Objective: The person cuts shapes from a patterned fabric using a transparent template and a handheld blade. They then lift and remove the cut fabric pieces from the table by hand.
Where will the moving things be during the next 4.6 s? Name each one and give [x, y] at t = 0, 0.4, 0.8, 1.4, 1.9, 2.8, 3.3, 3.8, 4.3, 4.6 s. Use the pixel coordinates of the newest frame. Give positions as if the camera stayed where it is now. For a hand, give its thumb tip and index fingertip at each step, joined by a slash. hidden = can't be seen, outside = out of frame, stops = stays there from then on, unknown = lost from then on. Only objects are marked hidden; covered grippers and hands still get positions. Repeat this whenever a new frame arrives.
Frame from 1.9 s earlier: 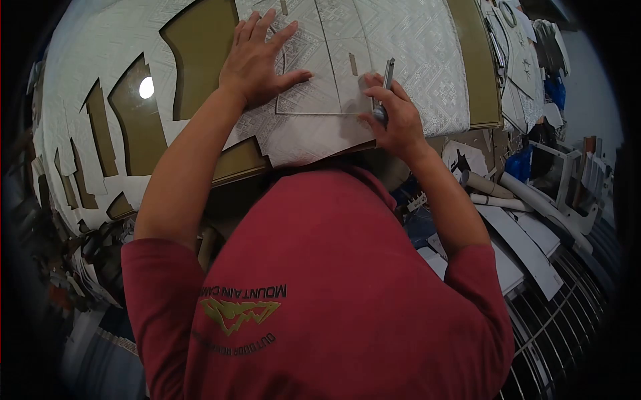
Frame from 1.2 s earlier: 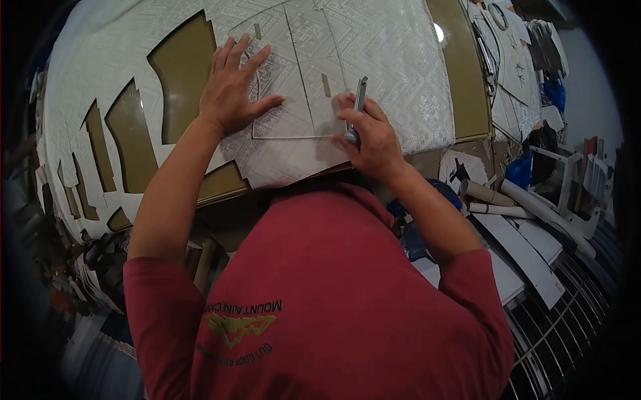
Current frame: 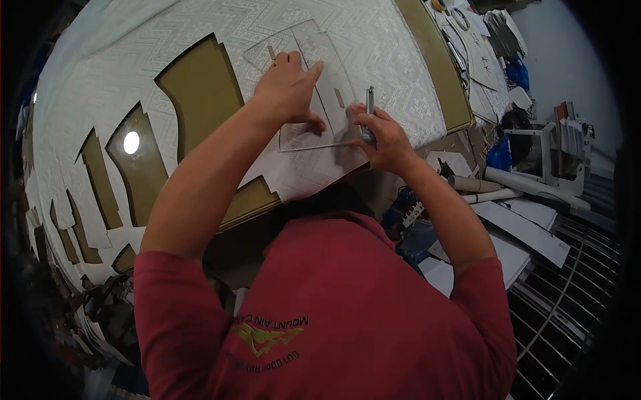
grey utility knife: [370, 112] [370, 114] [386, 125] [399, 145] [387, 138] [294, 153] [385, 154] [383, 148] [382, 136] [388, 118]
left hand: [320, 128]/[317, 65] [318, 130]/[318, 62] [316, 126]/[313, 55] [311, 128]/[319, 57] [305, 115]/[306, 53] [305, 135]/[297, 66] [316, 129]/[320, 57] [319, 126]/[321, 53] [315, 129]/[317, 56] [314, 129]/[321, 57]
right hand: [355, 143]/[358, 122] [355, 143]/[359, 122] [367, 150]/[373, 135] [396, 149]/[395, 141] [385, 142]/[382, 134] [294, 159]/[293, 153] [378, 150]/[382, 146] [376, 144]/[384, 143] [375, 134]/[380, 128] [384, 122]/[383, 114]

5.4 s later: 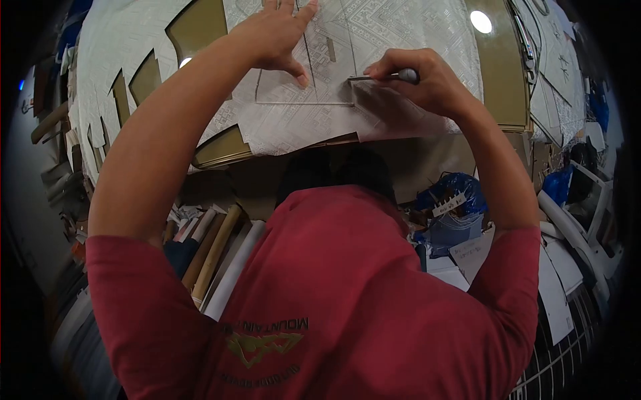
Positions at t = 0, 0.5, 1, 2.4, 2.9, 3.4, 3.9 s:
grey utility knife: [385, 77] [384, 91] [369, 87] outside outside outside outside
right hand: [384, 82]/[377, 76] [373, 87]/[380, 84] [358, 84]/[370, 84] outside outside outside outside

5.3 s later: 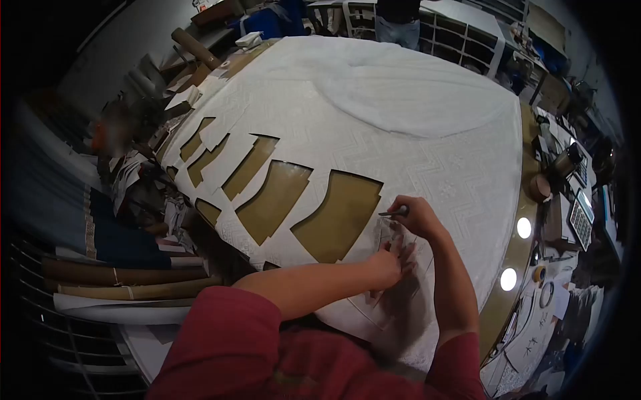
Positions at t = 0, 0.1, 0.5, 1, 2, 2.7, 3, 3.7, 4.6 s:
grey utility knife: [395, 212] [404, 208] [441, 285] [391, 342] [370, 340] [356, 341] [338, 327] [332, 298] [345, 284]
left hand: [369, 296]/[415, 260] [368, 301]/[413, 262] [394, 284]/[416, 263] [365, 301]/[416, 269] unknown
right hand: [395, 218]/[392, 211] [398, 215]/[398, 208] [438, 286]/[446, 281] [393, 340]/[401, 338] [371, 342]/[375, 338] [350, 340]/[358, 339] [335, 322]/[343, 322] [329, 292]/[337, 295] [344, 279]/[349, 283]

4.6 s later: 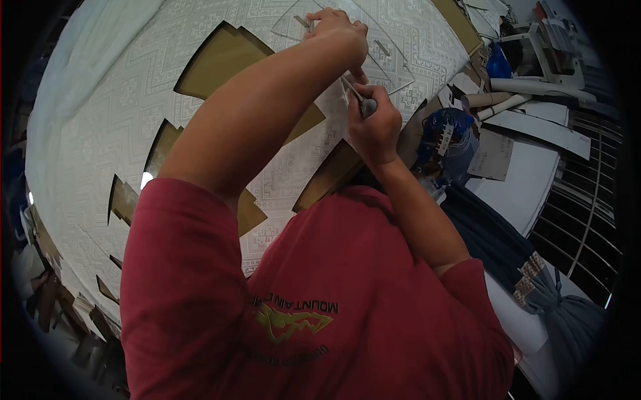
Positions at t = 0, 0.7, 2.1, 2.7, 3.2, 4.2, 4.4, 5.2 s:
grey utility knife: [359, 97] [348, 61] [434, 135] [409, 36] [402, 37] [412, 34] [421, 24] [410, 8]
transparent plastic template: [361, 48] [361, 48] [361, 48] [361, 48] [360, 41] [370, 41] [384, 27] [373, 9]
white patterned fabric piece: hidden hidden [355, 43] [355, 43] [355, 43] [364, 43] [362, 42] [323, 90]
left hand: [353, 77]/[351, 23] [320, 44]/[307, 22] [350, 86]/[341, 79] [364, 102]/[349, 85] [373, 69]/[336, 68] [358, 57]/[326, 69] [356, 49]/[325, 58] [322, 110]/[298, 108]
right hand: [351, 97]/[359, 91] [342, 63]/[346, 56] [425, 139]/[429, 136] [404, 51]/[399, 41] [398, 57]/[393, 46] [404, 56]/[402, 41] [411, 40]/[409, 26] [395, 29]/[396, 9]

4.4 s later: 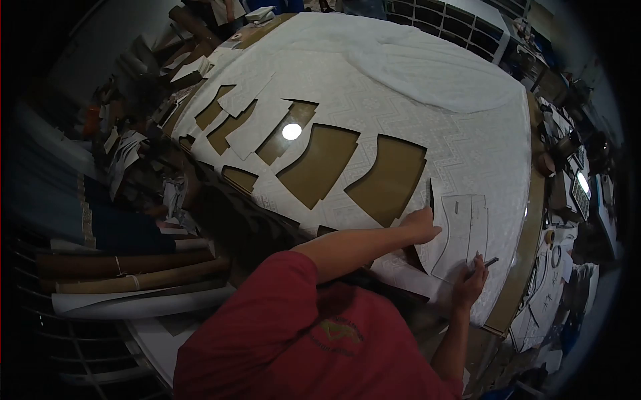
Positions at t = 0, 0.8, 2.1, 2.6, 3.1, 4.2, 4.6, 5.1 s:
grey utility knife: [483, 266] [490, 253] [379, 167] [383, 168] [387, 162] stops
transparent plastic template: [464, 240] [473, 229] [394, 159] [390, 159] [392, 161] [398, 160] [398, 159] [403, 153]
white patterned fabric piece: [447, 234] [405, 221] [272, 146] [255, 129] stops
left hand: [440, 231]/[427, 218] [393, 225]/[389, 212] [266, 157]/[268, 138] [249, 139]/[245, 132] [248, 137]/[242, 123] stops
right hand: [467, 268]/[476, 259] [469, 254]/[483, 245] [364, 171]/[374, 160] [370, 174]/[382, 162] [372, 169]/[378, 163] [379, 168]/[389, 158] stops

